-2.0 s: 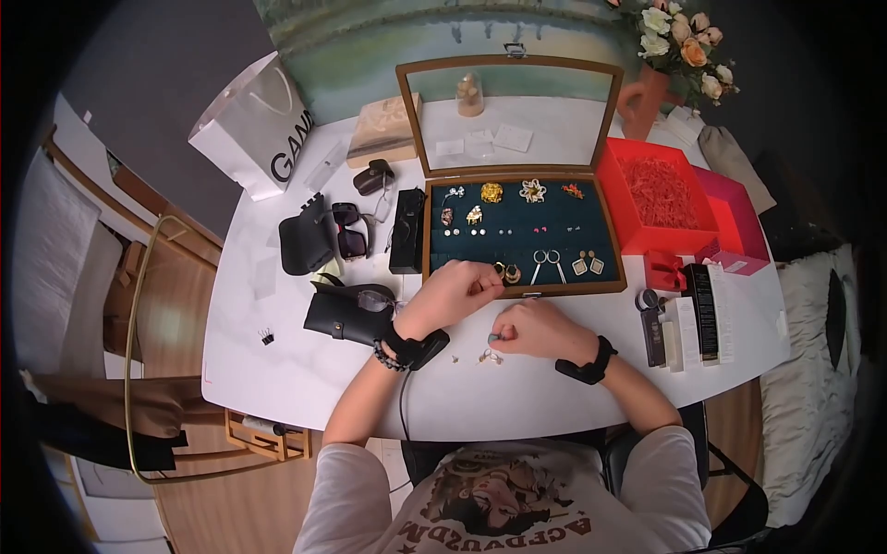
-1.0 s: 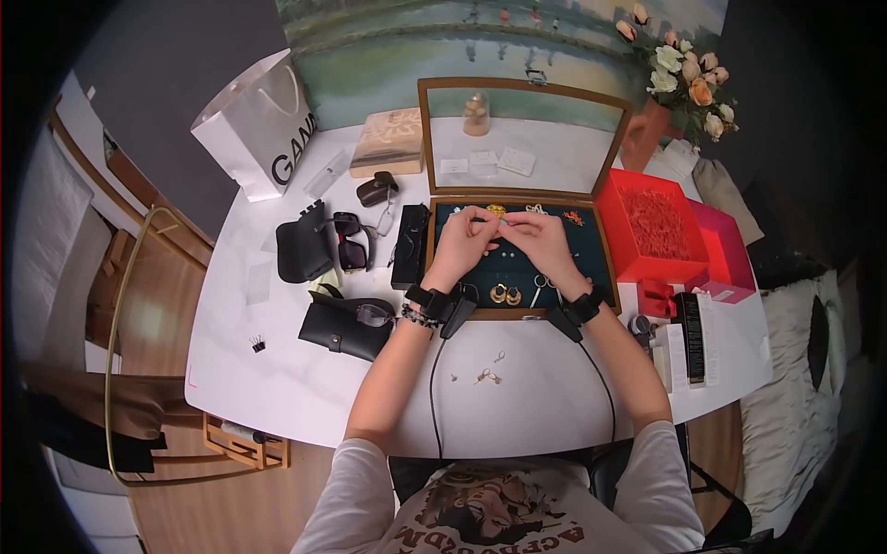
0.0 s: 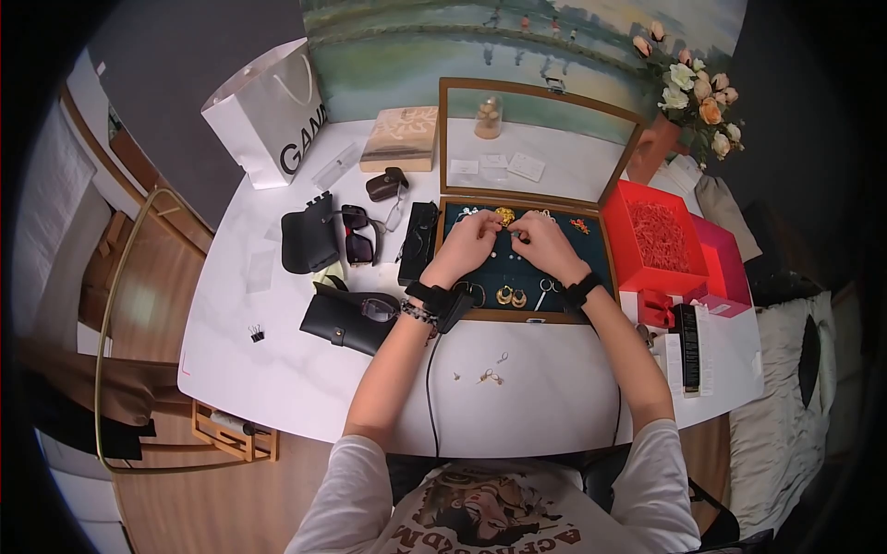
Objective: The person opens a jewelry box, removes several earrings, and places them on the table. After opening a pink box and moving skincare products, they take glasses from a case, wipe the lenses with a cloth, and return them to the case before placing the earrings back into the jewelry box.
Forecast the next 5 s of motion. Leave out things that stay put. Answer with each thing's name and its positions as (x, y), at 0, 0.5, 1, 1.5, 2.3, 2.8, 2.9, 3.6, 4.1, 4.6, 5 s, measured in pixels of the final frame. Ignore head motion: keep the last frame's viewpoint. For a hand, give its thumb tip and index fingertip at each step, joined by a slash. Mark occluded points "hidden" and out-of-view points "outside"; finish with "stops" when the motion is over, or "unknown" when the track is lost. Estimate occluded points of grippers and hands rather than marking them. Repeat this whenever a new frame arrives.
thin silver ring: (503, 357) (503, 357) (503, 357) (503, 357) (503, 357) (508, 358) (508, 358) (510, 359) (548, 265) (540, 243) (539, 242)
left hand: (491, 230)/(498, 220) (494, 231)/(501, 219) (488, 246)/(504, 235) (491, 238)/(501, 227) (492, 361)/(489, 354) (523, 268)/(525, 238) (527, 272)/(520, 242) (530, 262)/(528, 240) (520, 305)/(512, 306) stops
right hand: (515, 239)/(514, 230) (511, 243)/(513, 234) (513, 243)/(514, 235) (529, 227)/(532, 218) (513, 364)/(507, 352) (521, 359)/(523, 354) (522, 359)/(524, 355) (522, 358)/(526, 354) (560, 266)/(556, 264) (545, 236)/(545, 239) (539, 236)/(539, 236)

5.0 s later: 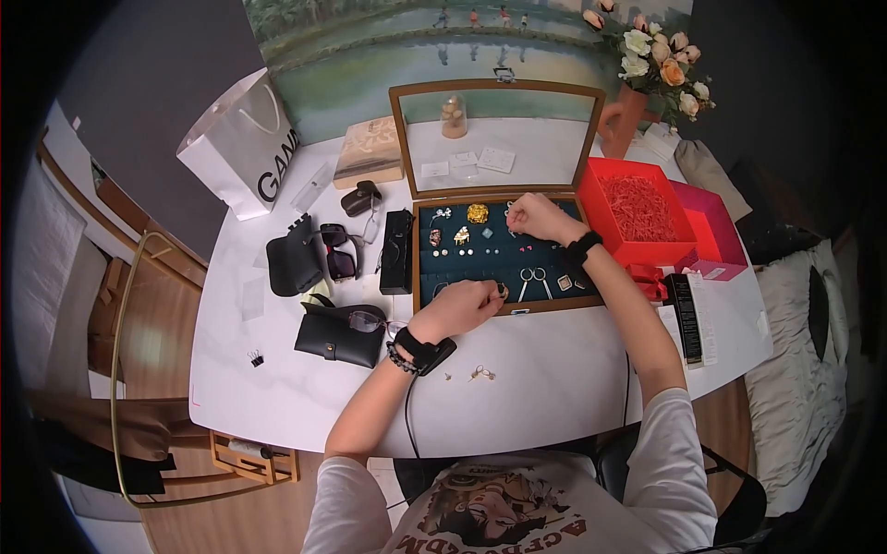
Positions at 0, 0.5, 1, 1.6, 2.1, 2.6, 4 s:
ring with pink stone: (477, 373) (477, 373) (477, 373) (477, 373) hidden hidden (524, 230)
small gold ring: (491, 375) (491, 375) (502, 354) (515, 327) (561, 283) (579, 268) (598, 254)
left hand: (501, 302)/(491, 304) (473, 330)/(464, 326) (476, 379)/(470, 373) (453, 334)/(449, 331) (484, 375)/(479, 372) (478, 377)/(484, 371) (530, 225)/(532, 224)
right hand: (514, 227)/(514, 226) (505, 321)/(507, 317) (496, 377)/(505, 370) (524, 326)/(524, 327) (569, 275)/(563, 276) (591, 262)/(585, 260) (611, 252)/(602, 247)

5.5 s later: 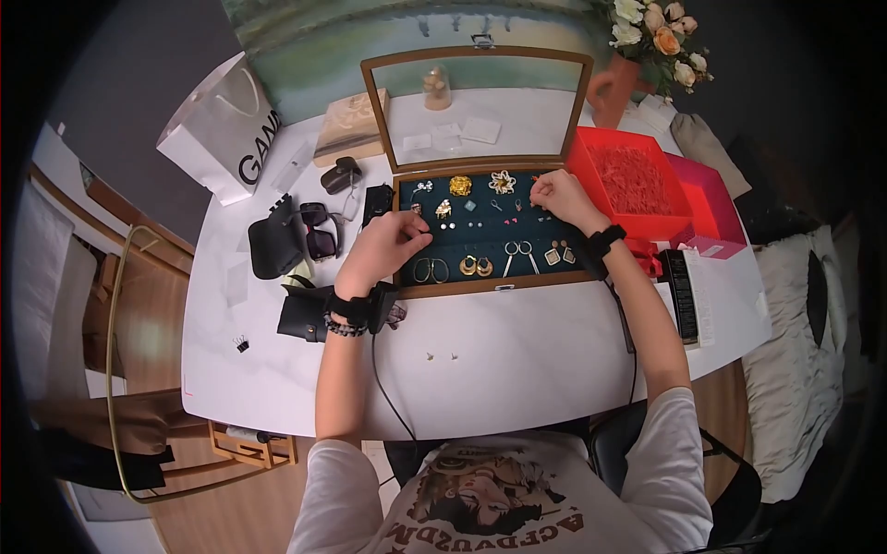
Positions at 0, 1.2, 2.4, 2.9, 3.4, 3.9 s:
left hand: (427, 239)/(420, 234) (419, 250)/(405, 257) (412, 250)/(410, 256) (409, 247)/(408, 253) (409, 252)/(407, 256) (403, 243)/(401, 245)
right hand: (533, 196)/(535, 198) (479, 203)/(504, 224) (461, 207)/(484, 220) (442, 207)/(464, 223) (426, 212)/(450, 228) (404, 212)/(425, 229)

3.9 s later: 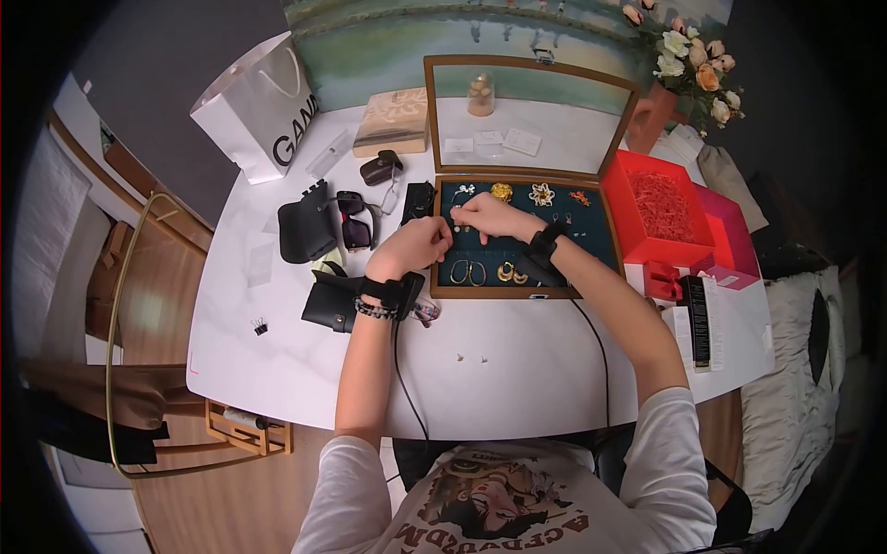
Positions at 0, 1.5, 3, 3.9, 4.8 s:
left hand: (446, 242)/(443, 244) (452, 248)/(461, 254) stops
right hand: (449, 212)/(467, 232) (487, 229)/(511, 251) (587, 205)/(603, 227) (585, 200)/(583, 208) (589, 223)/(583, 230)

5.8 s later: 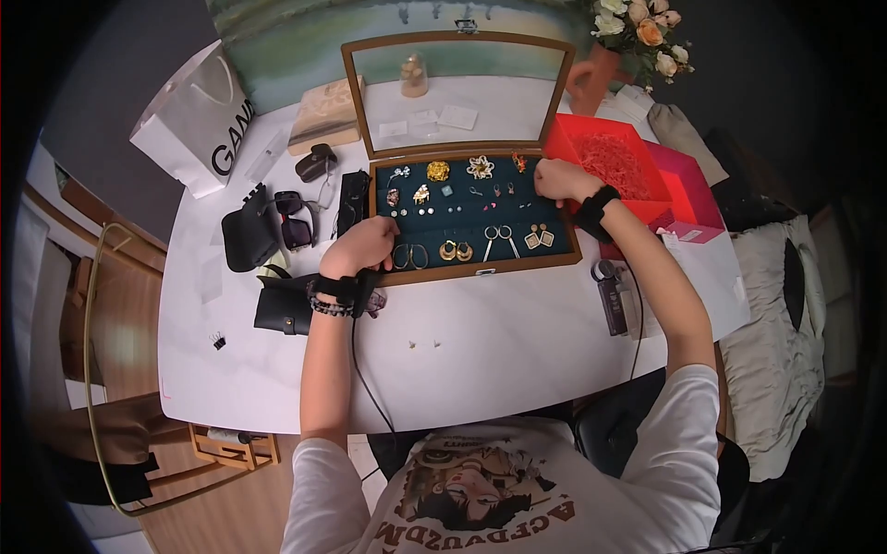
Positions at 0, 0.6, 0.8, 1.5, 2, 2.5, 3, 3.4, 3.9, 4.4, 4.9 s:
small stud earring: (412, 345) (412, 345) (412, 345) hidden hidden hidden hidden (482, 175) (482, 172) (488, 182) hidden
small stud earring: (437, 345) (437, 345) (437, 345) (495, 249) (530, 189) (530, 181) (498, 172) (487, 172) (484, 172) hidden hidden
left hand: (388, 235)/(396, 239) (372, 214)/(381, 218) (399, 226)/(396, 226) (421, 345)/(419, 339) (471, 232)/(466, 230) (460, 197)/(457, 198) (475, 185)/(478, 187) (480, 176)/(482, 174) (478, 173)/(479, 174) (474, 185)/(469, 163) (480, 201)/(478, 164)
right hand: (542, 186)/(543, 192) (539, 178)/(540, 178) (475, 266)/(474, 264) (455, 340)/(456, 339) (530, 177)/(528, 181) (531, 177)/(531, 180) (502, 171)/(496, 171) (494, 173)/(494, 168) (491, 177)/(485, 170) (494, 182)/(492, 180) (502, 196)/(502, 190)

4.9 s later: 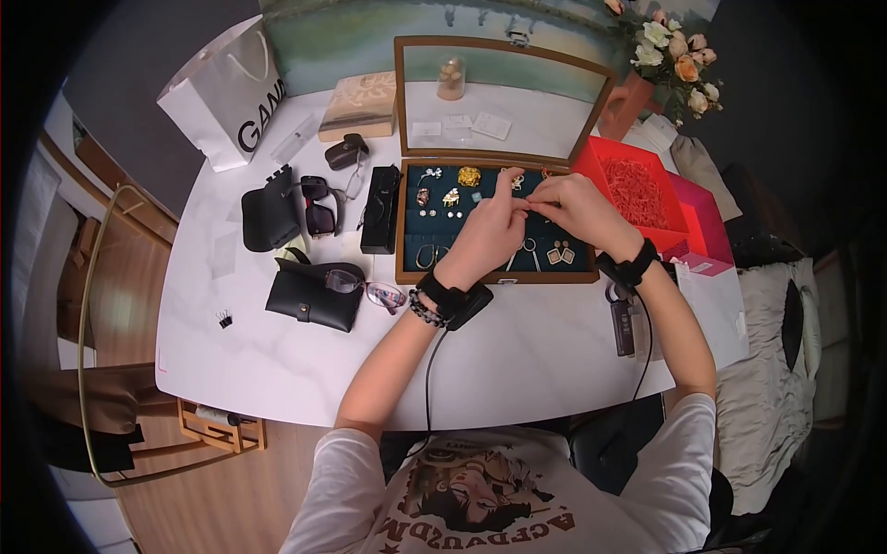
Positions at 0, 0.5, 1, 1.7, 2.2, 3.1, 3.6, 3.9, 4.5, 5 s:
wooden jewelry box with glass lid: (489, 162) (489, 162) (489, 162) (489, 162) (489, 162) (489, 162) (492, 164) (497, 205) (497, 209) (496, 216)
left hand: (516, 212)/(518, 175) (511, 224)/(528, 209) (510, 223)/(527, 208) (511, 226)/(525, 210) (512, 227)/(528, 210) (438, 280)/(423, 280) (434, 281)/(420, 279) (429, 278)/(418, 277) (375, 189)/(362, 189) (478, 267)/(456, 243)
right hand: (537, 210)/(537, 204) (566, 187)/(564, 187) (569, 194)/(565, 197) (567, 196)/(566, 194) (576, 210)/(562, 199) (530, 37)/(551, 8) (521, 44)/(520, 57) (542, 160)/(544, 165) (534, 240)/(534, 237) (522, 295)/(524, 283)

